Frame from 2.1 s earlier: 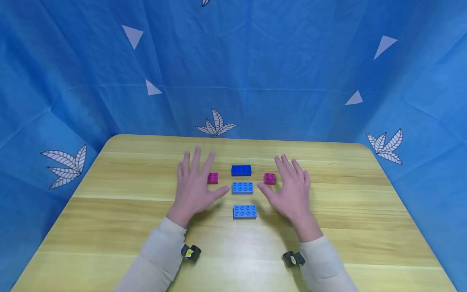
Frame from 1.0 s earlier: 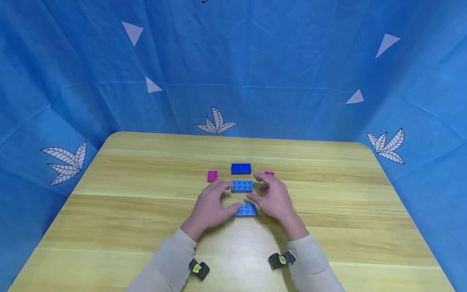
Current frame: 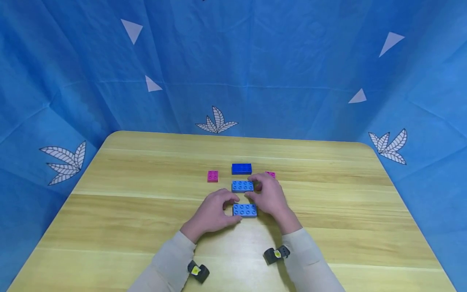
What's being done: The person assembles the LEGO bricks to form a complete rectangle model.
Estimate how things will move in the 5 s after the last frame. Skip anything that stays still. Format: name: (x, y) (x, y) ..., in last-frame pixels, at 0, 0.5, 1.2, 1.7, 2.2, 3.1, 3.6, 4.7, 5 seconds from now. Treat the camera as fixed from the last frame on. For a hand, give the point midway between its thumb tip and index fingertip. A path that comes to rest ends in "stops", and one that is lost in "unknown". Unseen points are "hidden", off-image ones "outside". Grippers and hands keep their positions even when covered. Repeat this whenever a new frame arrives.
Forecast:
light blue 2x4 brick: (244, 210) (245, 210) (242, 209) (237, 206) (233, 202) (230, 197) stops
light blue 2x4 brick: (243, 186) (243, 186) (245, 186) (246, 187) (250, 189) (252, 193) stops
left hand: (243, 209) (242, 210) (240, 209) (235, 205) (231, 202) (228, 197) stops
right hand: (248, 186) (248, 186) (250, 187) (253, 188) (256, 190) (258, 194) (258, 196) (257, 196) (259, 192)

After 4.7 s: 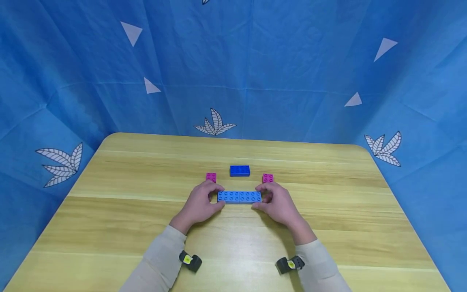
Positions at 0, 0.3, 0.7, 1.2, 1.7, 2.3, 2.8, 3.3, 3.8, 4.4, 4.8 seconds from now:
right hand: (256, 198) (257, 193) (258, 185) (257, 177) (254, 170) (249, 168) stops

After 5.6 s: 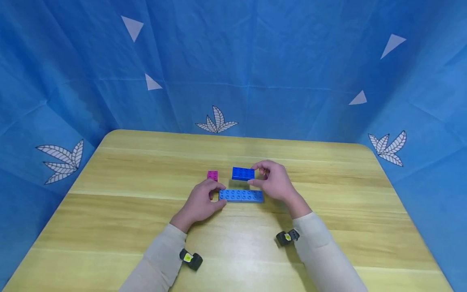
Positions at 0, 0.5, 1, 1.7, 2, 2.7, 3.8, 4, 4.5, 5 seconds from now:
dark blue 2x4 brick: (244, 174) (243, 182) (242, 189) stops
right hand: (251, 175) (250, 183) (250, 190) (250, 193) stops

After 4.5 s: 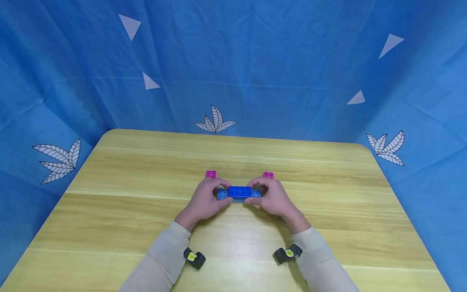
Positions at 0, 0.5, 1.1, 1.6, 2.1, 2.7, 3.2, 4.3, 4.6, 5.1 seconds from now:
right hand: (248, 194) (248, 194) (247, 194) (247, 194) (247, 195) (247, 195) (248, 194) (268, 176) stops

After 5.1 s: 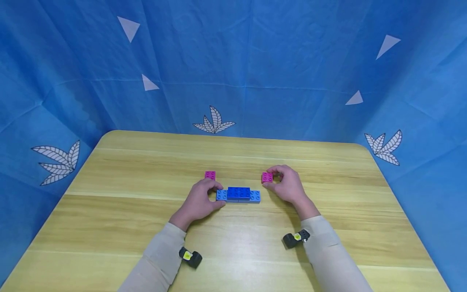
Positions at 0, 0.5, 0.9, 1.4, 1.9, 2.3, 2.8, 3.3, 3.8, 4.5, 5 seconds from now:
magenta 2x2 brick: (267, 177) (266, 177) (264, 179) (262, 185) (258, 190) stops
right hand: (266, 178) (266, 178) (264, 181) (260, 187) (257, 192) (255, 194) stops

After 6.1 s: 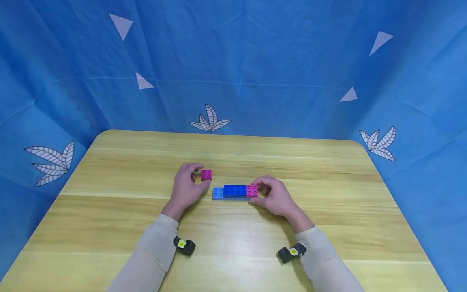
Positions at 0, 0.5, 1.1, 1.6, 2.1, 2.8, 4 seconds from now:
magenta 2x2 brick: (207, 174) (207, 174) (206, 175) (208, 176) (210, 181) (216, 188) (218, 190)
left hand: (209, 174) (212, 174) (212, 174) (212, 176) (215, 181) (221, 189) (223, 190)

